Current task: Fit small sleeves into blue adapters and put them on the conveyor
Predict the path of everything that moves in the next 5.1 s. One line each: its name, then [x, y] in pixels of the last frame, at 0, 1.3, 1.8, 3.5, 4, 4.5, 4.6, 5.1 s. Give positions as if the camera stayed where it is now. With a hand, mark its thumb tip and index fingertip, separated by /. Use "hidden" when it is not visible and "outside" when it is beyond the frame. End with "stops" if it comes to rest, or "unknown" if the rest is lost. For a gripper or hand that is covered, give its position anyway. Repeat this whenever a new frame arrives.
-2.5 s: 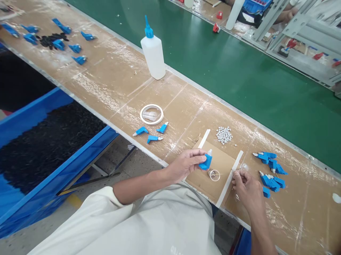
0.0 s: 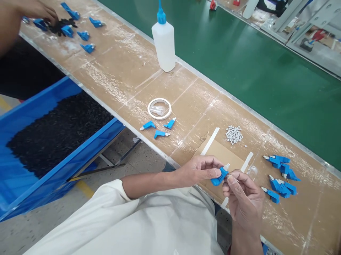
blue adapter with white tip: [220, 176] [217, 184] [220, 194] [310, 72] stops
blue adapter with white tip: [273, 161] [273, 161] [273, 161] [273, 161] [273, 161] [274, 166] [275, 167] [262, 185]
left hand: [226, 174]/[224, 173] [224, 183]/[220, 182] [232, 193]/[222, 190] [246, 116]/[242, 113] [219, 162]/[216, 161] [242, 170]/[236, 168] [247, 173]/[241, 171] [269, 173]/[252, 179]
right hand: [230, 178]/[228, 177] [224, 186]/[224, 178] [229, 194]/[225, 180] unknown

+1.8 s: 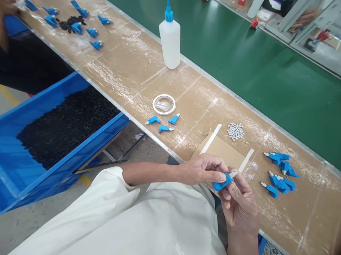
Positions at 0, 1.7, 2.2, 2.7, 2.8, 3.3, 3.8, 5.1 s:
blue adapter with white tip: [223, 181] [309, 66] stops
blue adapter with white tip: [274, 158] [274, 158] [274, 158] [274, 163] [275, 163] [262, 176] [249, 174] [223, 174]
left hand: [234, 179]/[225, 180] [249, 113]/[245, 111] [222, 156]/[218, 155] [244, 164]/[238, 163] [248, 167]/[242, 165] [269, 164]/[253, 172] [255, 173]/[245, 172] [230, 176]/[224, 170]

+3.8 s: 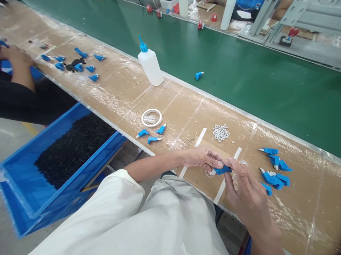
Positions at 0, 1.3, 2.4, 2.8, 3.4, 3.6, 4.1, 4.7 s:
blue adapter with white tip: [222, 169] [201, 173] [198, 155] [200, 156] [206, 167] stops
thin wooden glue stick: hidden hidden [210, 170] [214, 174] [221, 170] [219, 169] stops
left hand: [225, 168]/[224, 169] [204, 174]/[204, 170] [202, 152]/[202, 154] [203, 153]/[203, 154] [209, 163]/[209, 168] [209, 163]/[209, 168] [209, 163]/[207, 168] [207, 163]/[206, 167]
right hand: [227, 171]/[224, 155] [212, 181]/[203, 169] [212, 171]/[209, 170] [218, 177]/[214, 178] [231, 173]/[229, 174] [227, 173]/[225, 174] [222, 174]/[220, 174] [220, 172]/[220, 170]

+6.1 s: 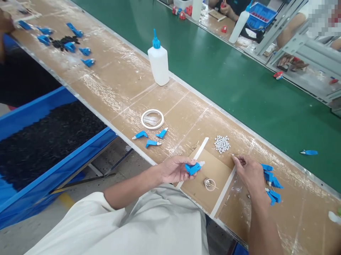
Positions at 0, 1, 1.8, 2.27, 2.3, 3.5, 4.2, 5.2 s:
blue adapter with white tip: [193, 169] [197, 158] [194, 162] [199, 166] [199, 166] [206, 174] [205, 174] [206, 181]
small grey sleeve: [232, 155] [233, 153] [231, 157] [229, 167] [228, 170] [214, 178] [211, 177] hidden
left hand: [196, 164]/[197, 166] [198, 159]/[197, 163] [196, 163]/[196, 166] [202, 164]/[201, 167] [202, 165]/[202, 167] [213, 171]/[210, 173] [212, 173]/[211, 174] [215, 178]/[213, 183]
right hand: [234, 156]/[235, 160] [236, 156]/[233, 156] [233, 159]/[232, 158] [232, 170]/[230, 169] [231, 172]/[230, 170] [215, 180]/[213, 180] [213, 179]/[213, 179] [216, 184]/[215, 175]

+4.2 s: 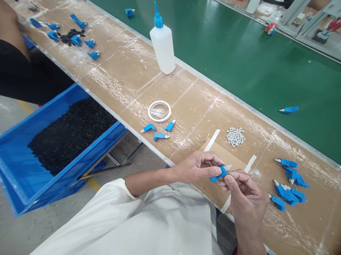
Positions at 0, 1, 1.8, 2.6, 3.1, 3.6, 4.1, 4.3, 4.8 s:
blue adapter with white tip: [219, 174] [220, 183] [264, 211] [246, 70] stops
blue adapter with white tip: [289, 110] [289, 110] [289, 110] [271, 91] [303, 146] [298, 216] [302, 220] [282, 193] [246, 167]
left hand: [226, 172]/[225, 171] [230, 178]/[226, 182] [279, 204]/[256, 194] [261, 95]/[266, 85] [291, 138]/[290, 144] [278, 188]/[271, 189] [289, 209]/[278, 200] [264, 178]/[260, 177] [241, 161]/[238, 161]
right hand: [226, 177]/[226, 177] [230, 184]/[229, 173] [267, 196]/[251, 180] unknown

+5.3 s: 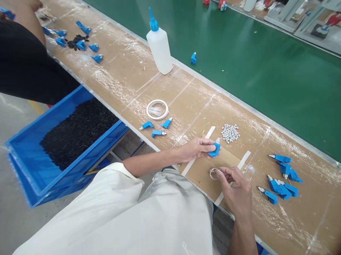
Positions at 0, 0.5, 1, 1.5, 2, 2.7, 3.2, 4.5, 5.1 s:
blue adapter with white tip: [214, 149] [210, 148] [209, 157] [216, 167] [215, 168] [213, 167] [210, 163] [199, 147] [214, 159]
thin wooden glue stick: [216, 173] [215, 173] [218, 175] [231, 173] [230, 171] [227, 171] [218, 175] [216, 174] [216, 174]
small grey sleeve: hidden hidden hidden hidden hidden hidden hidden [240, 133] [235, 167]
left hand: [217, 148]/[219, 151] [215, 147]/[216, 151] [215, 154]/[217, 158] [221, 163]/[223, 171] [222, 164]/[221, 173] [220, 164]/[219, 172] [212, 161]/[215, 168] [205, 148]/[206, 153] [225, 154]/[224, 163]
right hand: [218, 171]/[217, 172] [217, 169]/[215, 171] [223, 176]/[218, 178] [243, 176]/[242, 175] [239, 174]/[237, 174] [234, 176]/[234, 175] [224, 179]/[221, 176] [243, 138]/[241, 140] [237, 168]/[232, 167]

